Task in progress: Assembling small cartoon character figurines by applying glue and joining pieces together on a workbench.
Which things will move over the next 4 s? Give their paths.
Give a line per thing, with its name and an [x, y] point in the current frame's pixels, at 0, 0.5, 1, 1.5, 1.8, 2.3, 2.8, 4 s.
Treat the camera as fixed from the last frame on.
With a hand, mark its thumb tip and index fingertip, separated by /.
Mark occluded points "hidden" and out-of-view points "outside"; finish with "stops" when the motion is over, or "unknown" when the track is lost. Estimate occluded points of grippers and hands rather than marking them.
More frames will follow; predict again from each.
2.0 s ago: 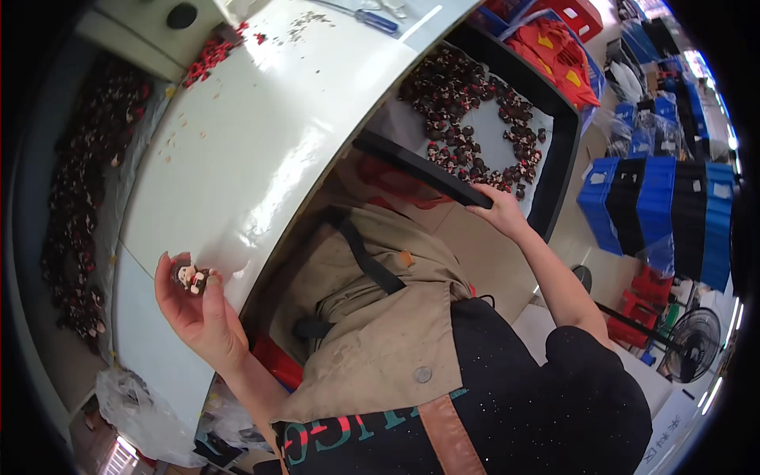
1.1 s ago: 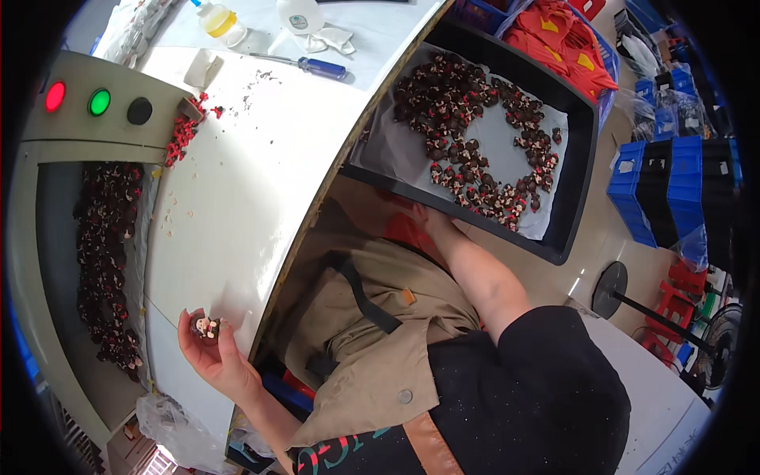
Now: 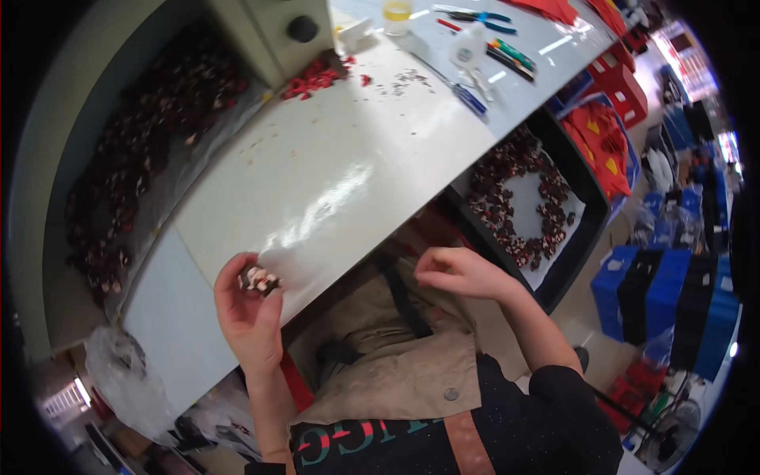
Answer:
brown monkey figurine with red bow: [258, 280] [218, 322] [212, 297] [206, 277] [205, 276] [217, 272] [220, 271] [212, 289]
left hand: [275, 292]/[230, 252] [238, 342]/[198, 295] [215, 321]/[198, 264] [202, 294]/[197, 247] [196, 287]/[200, 247] [216, 288]/[210, 245] [216, 285]/[215, 245] [218, 296]/[193, 253]
right hand: [425, 278]/[423, 275] [241, 335]/[224, 310] [237, 314]/[218, 287] [233, 284]/[215, 263] [231, 271]/[210, 253] [238, 271]/[219, 253] [242, 270]/[224, 253] [230, 282]/[206, 267]

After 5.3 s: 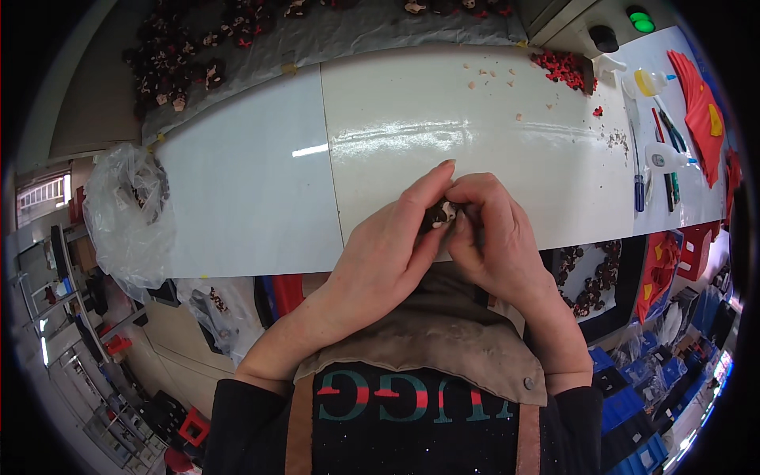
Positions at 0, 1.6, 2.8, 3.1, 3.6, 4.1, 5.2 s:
brown monkey figurine with red bow: [439, 216] [450, 207] [487, 193] [453, 205] [403, 223] [401, 230] [426, 219]
white glue bottle with blue needle tip: [664, 158] [664, 158] [664, 158] [664, 158] [662, 160] [664, 163] [544, 238]
left hand: [435, 228]/[445, 163] [448, 241]/[443, 181] [486, 228]/[496, 164] [452, 223]/[455, 163] [385, 223]/[410, 179] [383, 228]/[408, 188] [412, 208]/[435, 179]
right hand: [462, 216]/[457, 192] [469, 217]/[476, 187] [505, 213]/[517, 182] [637, 199]/[650, 187] [657, 163]/[666, 161] [658, 162]/[659, 157] [526, 267]/[556, 228]

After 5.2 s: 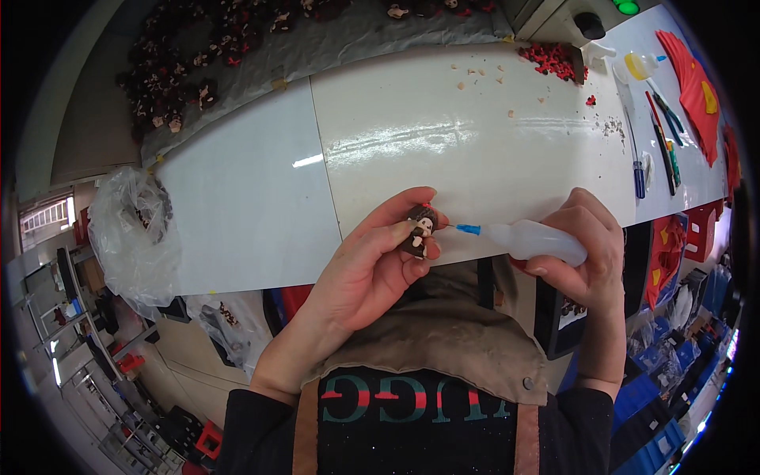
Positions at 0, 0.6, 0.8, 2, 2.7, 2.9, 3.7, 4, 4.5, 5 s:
brown monkey figurine with red bow: [419, 230] [421, 234] [419, 235] [441, 216] [433, 220] [442, 219] [440, 218] [447, 216] [434, 218] [494, 197]
white glue bottle with blue needle tip: [537, 242] [525, 236] [524, 237] [537, 236] [572, 254] [559, 253] [543, 251] [546, 257] [531, 254] [628, 215]
left hand: [403, 221]/[426, 189] [405, 225]/[425, 195] [403, 227]/[427, 196] [431, 227]/[429, 173] [411, 224]/[438, 180] [419, 222]/[445, 186] [433, 232]/[440, 185] [453, 237]/[443, 183] [435, 234]/[432, 188] [499, 210]/[488, 170]
right hand: [521, 273]/[550, 231] [507, 262]/[540, 227] [508, 264]/[540, 228] [516, 262]/[551, 225] [556, 285]/[574, 243] [536, 279]/[564, 242] [520, 274]/[553, 244] [523, 278]/[567, 250] [520, 276]/[564, 253] [619, 225]/[629, 205]

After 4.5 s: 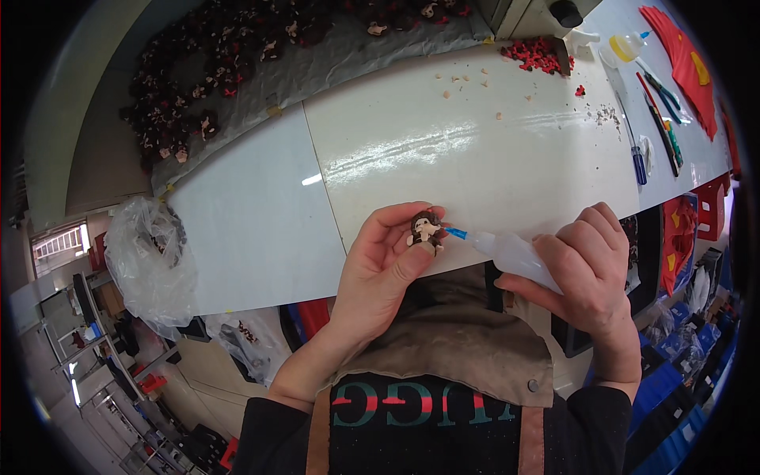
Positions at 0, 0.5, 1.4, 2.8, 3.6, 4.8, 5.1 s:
brown monkey figurine with red bow: [425, 232] [481, 206] [466, 220] [474, 215] [504, 204] [500, 215] [492, 222]
white glue bottle with blue needle tip: [519, 258] [605, 211] [658, 121] stops
left hand: [426, 247]/[423, 204] [485, 218]/[474, 181] [474, 254]/[463, 191] [482, 242]/[469, 189] [504, 220]/[502, 182] [502, 235]/[490, 189] [495, 248]/[473, 197]
right hand: [512, 279]/[551, 254] [612, 218]/[622, 196] [516, 224]/[527, 180] [490, 220]/[489, 192] [517, 215]/[532, 187] [506, 225]/[520, 193] [495, 232]/[510, 199]

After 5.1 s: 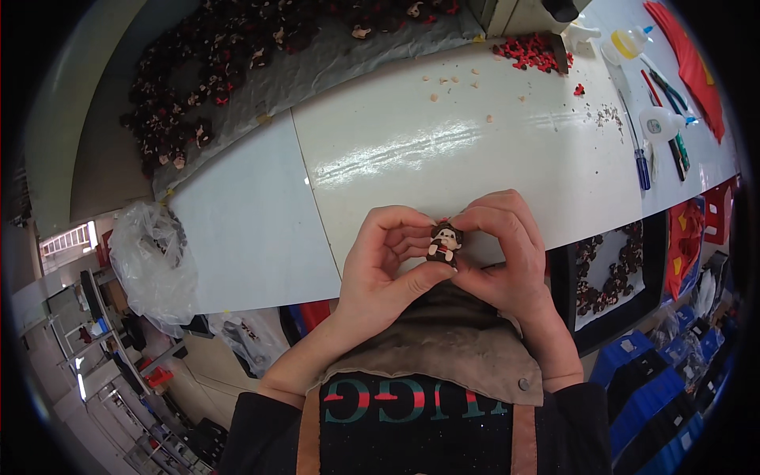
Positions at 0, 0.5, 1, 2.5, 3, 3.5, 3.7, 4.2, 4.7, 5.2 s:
brown monkey figurine with red bow: [444, 245] [451, 250] [460, 251] [441, 233] [427, 226] [434, 233] [434, 231] [451, 236] [437, 196] [454, 134]
left hand: [445, 272]/[423, 218] [441, 282]/[416, 228] [428, 287]/[402, 241] [431, 278]/[405, 230] [425, 268]/[419, 210] [427, 270]/[424, 214] [425, 273]/[415, 212] [424, 284]/[366, 196] [432, 303]/[440, 230] [290, 238]/[311, 230]
right hand: [454, 252]/[463, 222] [444, 253]/[454, 226] [430, 259]/[438, 233] [438, 251]/[453, 234] [457, 248]/[454, 211] [461, 239]/[449, 217] [457, 240]/[440, 212] [432, 279]/[434, 218] [445, 249]/[446, 204] [483, 233]/[475, 228]

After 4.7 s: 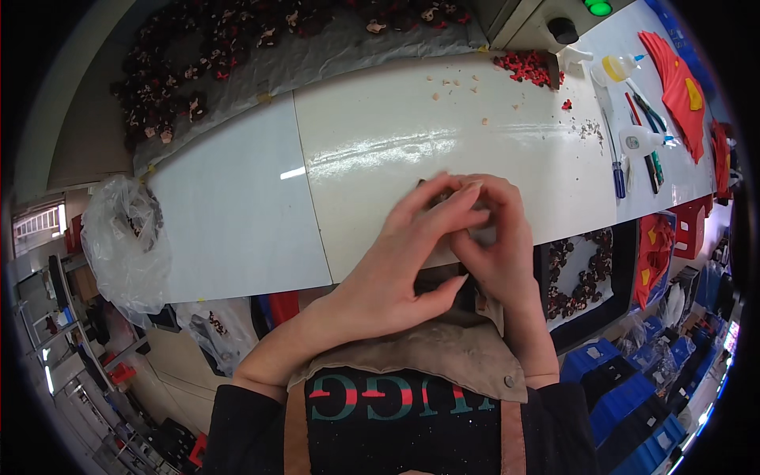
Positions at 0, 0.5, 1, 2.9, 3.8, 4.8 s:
brown monkey figurine with red bow: [427, 190] [449, 132] [449, 132] [445, 233] [434, 231] [419, 221]
small white wiping cloth: [627, 169] [627, 169] [627, 169] [488, 210] [468, 199] [444, 213]
left hand: [450, 273]/[474, 192] [317, 193]/[340, 187] [485, 150]/[513, 122] [491, 269]/[490, 208] [505, 256]/[498, 204] [518, 239]/[508, 183]
right hand: [458, 224]/[466, 178] [505, 203]/[494, 200] [545, 217]/[539, 232] [540, 236]/[540, 219] [536, 213]/[533, 195] [529, 234]/[531, 217]

